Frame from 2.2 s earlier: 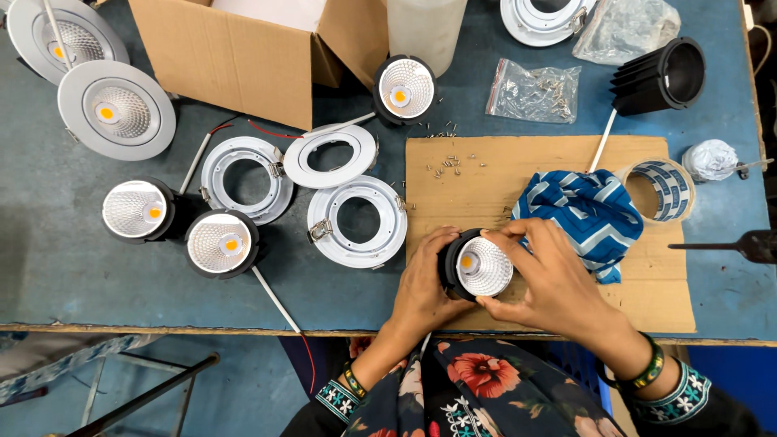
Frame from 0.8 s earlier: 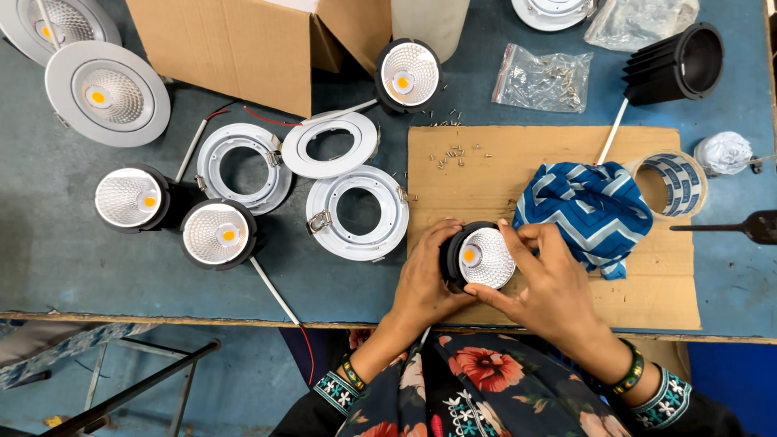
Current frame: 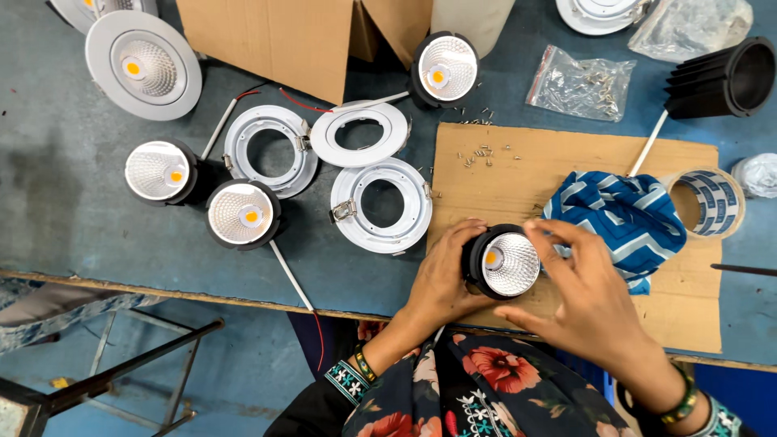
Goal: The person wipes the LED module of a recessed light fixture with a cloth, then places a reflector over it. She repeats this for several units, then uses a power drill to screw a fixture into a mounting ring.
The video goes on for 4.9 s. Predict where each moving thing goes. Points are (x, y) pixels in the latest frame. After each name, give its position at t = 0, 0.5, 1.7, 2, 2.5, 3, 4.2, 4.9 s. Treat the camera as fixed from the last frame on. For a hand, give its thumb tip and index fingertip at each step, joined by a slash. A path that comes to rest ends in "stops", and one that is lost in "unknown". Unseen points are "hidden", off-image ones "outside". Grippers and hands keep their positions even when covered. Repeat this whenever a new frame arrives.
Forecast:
black light fixture with reflector: (503, 262) (506, 262) (503, 257) (503, 255) (509, 252) (514, 265) (597, 19) (579, 20)
black finned LED housing: (722, 79) (722, 79) (722, 79) (722, 79) (722, 79) (722, 79) (722, 79) (749, 53)
left hand: (502, 291)/(480, 229) (502, 292)/(481, 227) (501, 289)/(480, 227) (497, 288)/(478, 229) (500, 279)/(477, 227) (501, 285)/(478, 228) (492, 266)/(469, 220) (490, 266)/(476, 230)
right hand: (502, 312)/(528, 230) (510, 301)/(505, 242) (504, 302)/(500, 240) (497, 298)/(499, 231) (493, 292)/(501, 228) (494, 297)/(512, 231) (540, 41)/outside (694, 73)/outside

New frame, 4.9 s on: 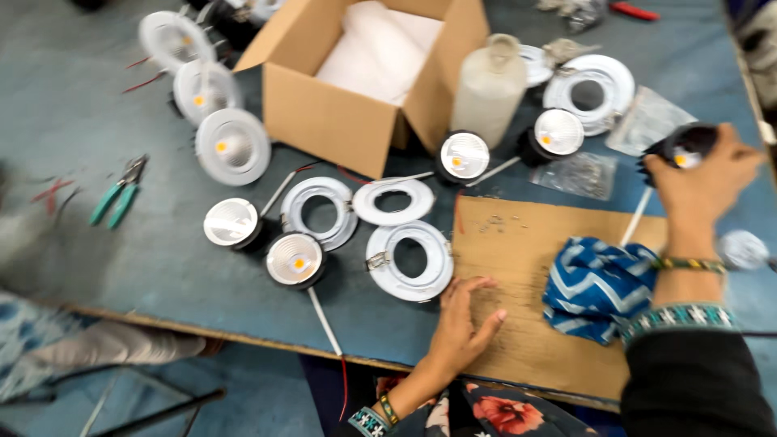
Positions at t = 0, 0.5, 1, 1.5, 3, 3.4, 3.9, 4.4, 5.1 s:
black finned LED housing: (682, 152) (502, 276) (496, 289) (498, 287) (482, 277) (486, 289) (492, 293) hidden hidden
silver faceted reflector: hidden hidden hidden (387, 89) (457, 322) (453, 330) (450, 335) (490, 311) (480, 327)
blue zigzag patterned cloth: (597, 289) (597, 289) (597, 289) (597, 289) (598, 281) (684, 296) (645, 336) (571, 332) (548, 338)
left hand: (502, 313)/(488, 281) (405, 136)/(393, 105) (389, 117)/(369, 104) (387, 99)/(377, 68) (483, 315)/(471, 290) (475, 329)/(470, 311) (499, 344)/(494, 292) (526, 304)/(535, 288) (494, 325)/(527, 298)
right hand: (646, 166)/(717, 130) (495, 305)/(502, 243) (486, 312)/(508, 255) (489, 314)/(509, 253) (686, 230)/(669, 240) outside outside (673, 337)/(702, 280) (579, 322)/(569, 310)

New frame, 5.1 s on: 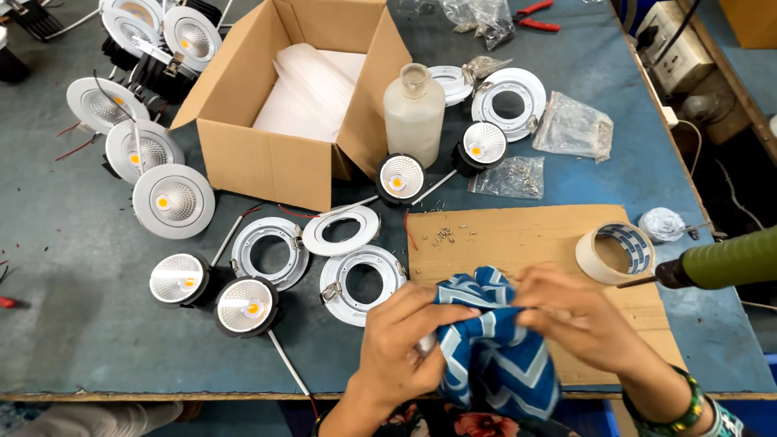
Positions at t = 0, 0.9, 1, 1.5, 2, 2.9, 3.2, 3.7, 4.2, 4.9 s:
black finned LED housing: hidden (448, 301) (453, 303) (459, 309) stops
blue zigzag patterned cloth: (492, 344) (525, 291) (517, 295) (510, 291) (509, 291) (492, 324) (490, 315) (495, 296) (483, 265) (495, 276)
left hand: (440, 339)/(465, 309) (449, 355)/(413, 297) (453, 351)/(417, 288) (463, 343)/(444, 270) (463, 342)/(445, 271) (463, 346)/(440, 273) (463, 346)/(440, 274) (464, 341)/(440, 273) (463, 350)/(433, 277) (470, 346)/(438, 277)
right hand: (524, 322)/(516, 311) (470, 338)/(460, 308) (463, 349)/(458, 310) (468, 367)/(459, 306) (462, 368)/(457, 307) (514, 337)/(474, 314) (506, 335)/(477, 305) (464, 332)/(458, 304) (479, 316)/(459, 309) (464, 352)/(460, 310)

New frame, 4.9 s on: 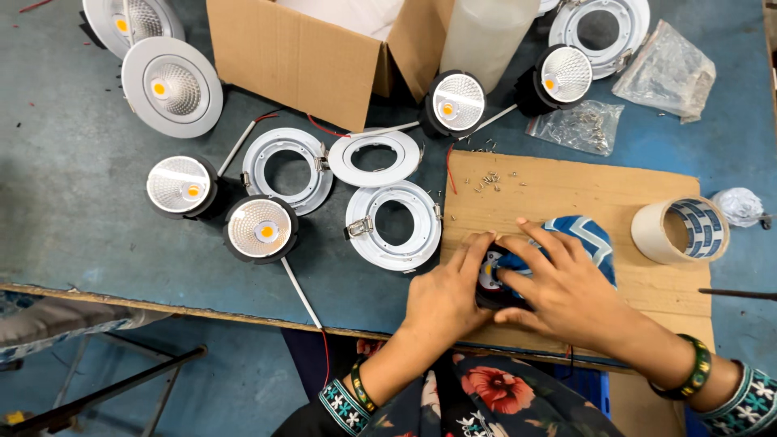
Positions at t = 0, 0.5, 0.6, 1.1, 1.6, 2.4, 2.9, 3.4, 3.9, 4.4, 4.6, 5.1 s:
black finned LED housing: (500, 274) (507, 281) (508, 282) (512, 278) (504, 270) (512, 254) (507, 265) (508, 267) (501, 265) (498, 269) stops
silver faceted reflector: hidden hidden hidden hidden hidden (509, 304) (523, 269) (518, 269) (506, 263) (502, 267) stops
blue zigzag patterned cloth: (568, 246) (560, 251) (561, 252) (566, 258) (611, 263) (633, 255) stops
left hand: (504, 310)/(485, 232) (500, 322)/(498, 239) (499, 319)/(498, 239) (505, 312)/(498, 238) (502, 320)/(472, 228) (465, 256)/(496, 247) (471, 298)/(484, 276) (475, 302)/(477, 261) (506, 316)/(470, 236) (490, 303)/(469, 238) (492, 306)/(470, 234) (501, 303)/(485, 229)
right hand: (498, 316)/(502, 271) (502, 327)/(506, 275) (497, 327)/(504, 275) (503, 320)/(505, 278) (594, 265)/(607, 252) (505, 345)/(505, 276) (514, 304)/(523, 241) (509, 306)/(512, 238) (503, 300)/(500, 236) (508, 307)/(498, 237) (505, 309)/(494, 241) (503, 303)/(500, 254)

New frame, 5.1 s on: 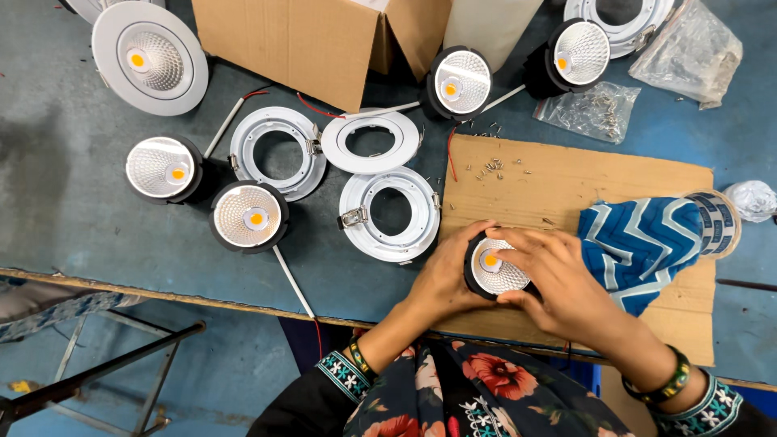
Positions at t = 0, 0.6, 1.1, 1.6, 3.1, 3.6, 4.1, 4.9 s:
black finned LED housing: (498, 265) (500, 262) (491, 257) (490, 256) (495, 279) (487, 275) (496, 283) (441, 296)
silver faceted reflector: (500, 265) (501, 260) (494, 258) (494, 256) (491, 263) (491, 276) (498, 285) (444, 296)
blue zigzag patterned cloth: (639, 249) (639, 249) (640, 243) (617, 237) outside stops
white mounting ring: (619, 10) (619, 10) (619, 10) (619, 10) (619, 10) outside outside (543, 279)
left hand: (501, 297)/(487, 220) (505, 295)/(486, 220) (504, 290)/(483, 216) (505, 289)/(484, 214) (513, 316)/(488, 238) (488, 281)/(484, 242) (497, 314)/(492, 248) (475, 353)/(431, 245)
right hand: (502, 299)/(502, 249) (502, 294)/(513, 274) (555, 279)/(585, 241) (641, 261)/(654, 220) (659, 99)/(655, 88) (612, 40)/(611, 9) (646, 25)/outside (506, 317)/(524, 287)

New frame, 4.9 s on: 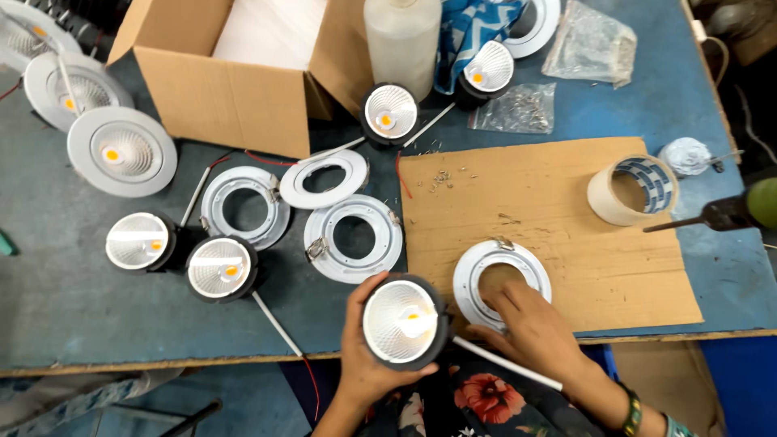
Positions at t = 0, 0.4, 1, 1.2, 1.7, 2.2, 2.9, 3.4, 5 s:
black finned LED housing: (404, 322) (468, 319) (501, 298) (514, 286) (509, 296) (499, 294) stops
silver faceted reflector: (399, 320) (467, 320) (491, 302) (482, 298) hidden hidden hidden hidden hidden
white mounting ring: (501, 285) (501, 271) (501, 271) (501, 271) (492, 295) (493, 294) (494, 289) (489, 295) (489, 295)
green power screwdriver: (750, 208) (750, 208) (750, 208) (750, 208) (750, 208) (750, 208) (750, 208) (750, 208) (669, 280)
left hand: (435, 368)/(382, 275) (483, 367)/(441, 271) (509, 355)/(463, 256) (511, 364)/(460, 250) (487, 358)/(454, 264) (493, 352)/(456, 260) (492, 347)/(464, 264) (448, 251)/(436, 212) (461, 279)/(461, 272)
right hand: (477, 330)/(487, 297) (533, 299)/(499, 283) (570, 290)/(530, 262) (550, 301)/(540, 237) (535, 337)/(503, 274) (534, 333)/(483, 285) (585, 278)/(567, 238) (627, 288)/(625, 252) (760, 313)/(747, 322)

